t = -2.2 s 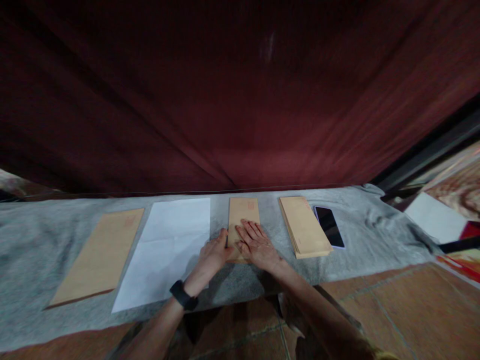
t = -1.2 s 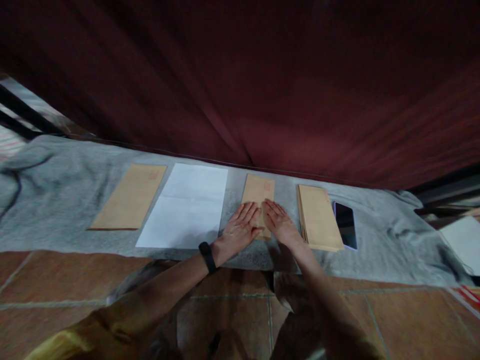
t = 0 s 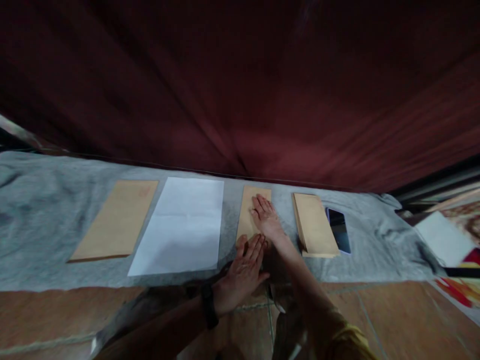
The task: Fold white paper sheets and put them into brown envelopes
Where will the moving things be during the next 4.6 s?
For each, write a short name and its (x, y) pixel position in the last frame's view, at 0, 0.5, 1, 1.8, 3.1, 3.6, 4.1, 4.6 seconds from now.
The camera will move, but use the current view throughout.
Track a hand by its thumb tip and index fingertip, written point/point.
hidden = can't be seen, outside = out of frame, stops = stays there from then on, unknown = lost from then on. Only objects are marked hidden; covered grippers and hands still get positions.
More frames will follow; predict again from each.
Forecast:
left hand: (267, 273)/(267, 245) (265, 273)/(266, 247) (254, 260)/(261, 247) (247, 250)/(252, 244) (256, 256)/(263, 247) (265, 274)/(262, 248) (257, 268)/(261, 247) (254, 271)/(250, 247)
right hand: (253, 211)/(253, 199) (260, 225)/(260, 211) (265, 233)/(265, 216) (271, 251)/(264, 248) (270, 244)/(266, 243) (268, 241)/(264, 243) (257, 266)/(257, 245) (257, 264)/(263, 244)

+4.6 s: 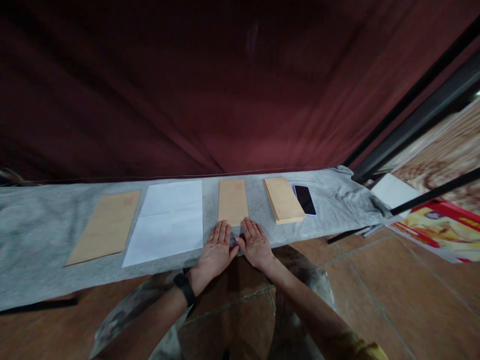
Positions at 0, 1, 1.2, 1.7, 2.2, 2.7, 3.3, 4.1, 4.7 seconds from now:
small brown envelope: (233, 202) (233, 202) (233, 202) (233, 202) (233, 202) (233, 202) (233, 202) (234, 193) (220, 193)
left hand: (236, 246)/(230, 227) (236, 244)/(228, 227) (235, 242)/(226, 226) (237, 246)/(234, 227) (245, 251)/(233, 228) (246, 252)/(232, 228) (243, 240)/(236, 223) (237, 225)/(238, 212) (234, 210)/(237, 213)
right hand: (237, 239)/(241, 223) (239, 238)/(241, 225) (242, 238)/(244, 224) (235, 242)/(234, 226) (238, 240)/(239, 225) (245, 233)/(245, 222) (250, 222)/(248, 221) (246, 210)/(244, 217) (235, 220)/(230, 216)

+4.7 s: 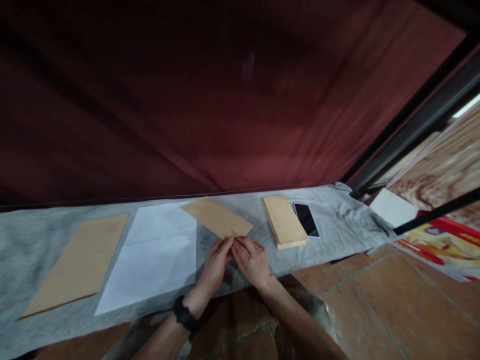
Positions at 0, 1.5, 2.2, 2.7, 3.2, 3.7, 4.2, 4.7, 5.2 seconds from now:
small brown envelope: (217, 217) (236, 228) stops
right hand: (234, 249)/(228, 244) (254, 246)/(253, 239) (243, 242)/(241, 232) (236, 251)/(234, 237) (239, 238)/(238, 227) (234, 217)/(237, 207) (240, 237)/(240, 223) (247, 255)/(242, 240) (243, 253)/(242, 237)

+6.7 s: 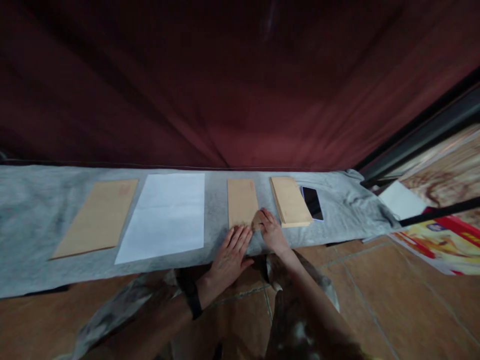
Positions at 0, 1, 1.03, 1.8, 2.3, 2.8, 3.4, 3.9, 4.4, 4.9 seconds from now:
small brown envelope: (243, 203) (243, 199) (243, 199) (246, 186) (235, 192) (243, 199) stops
left hand: (254, 260)/(251, 233) (246, 229)/(248, 214) (245, 228)/(248, 214) (232, 209)/(231, 210) (240, 211)/(235, 206) (235, 217)/(230, 218) (236, 229)/(240, 223) (252, 248)/(253, 229) (255, 252)/(249, 228) (251, 254)/(244, 228)
right hand: (263, 225)/(257, 212) (258, 217)/(262, 215) (258, 217)/(262, 215) (260, 210)/(257, 211) (247, 218)/(247, 211) unknown

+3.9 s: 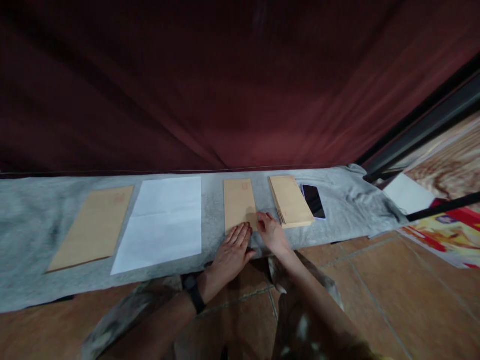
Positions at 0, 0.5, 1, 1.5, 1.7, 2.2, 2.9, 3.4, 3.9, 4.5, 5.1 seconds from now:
left hand: (252, 251)/(252, 231) (254, 255)/(248, 230) (251, 258)/(242, 230) (251, 257)/(241, 231) (249, 256)/(239, 231) (247, 255)/(232, 232) (257, 255)/(247, 230) (250, 250)/(242, 229) (249, 248)/(243, 229) (249, 251)/(243, 229) (251, 254)/(246, 232)
right hand: (258, 224)/(252, 217) (251, 226)/(247, 227) (249, 228)/(248, 227) (254, 226)/(251, 227) (256, 226)/(253, 226) (263, 225)/(261, 226) (256, 225)/(258, 224) (258, 225)/(258, 223) (257, 224)/(258, 221) (258, 226)/(258, 224) (257, 226)/(258, 226)

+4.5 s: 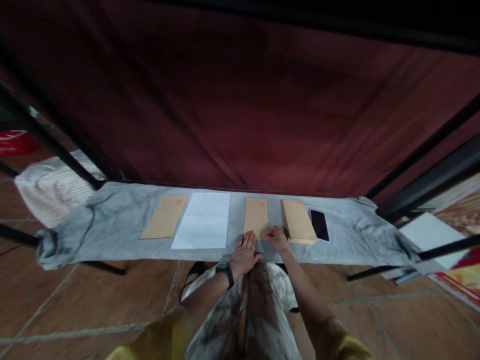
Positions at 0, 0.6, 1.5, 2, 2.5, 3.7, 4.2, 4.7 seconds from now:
right hand: (269, 237)/(270, 235) (269, 237)/(269, 236) (268, 237)/(267, 234) (261, 251)/(262, 240) (266, 251)/(266, 240) (263, 249)/(262, 238) (268, 242)/(266, 237) (267, 235)/(269, 234)

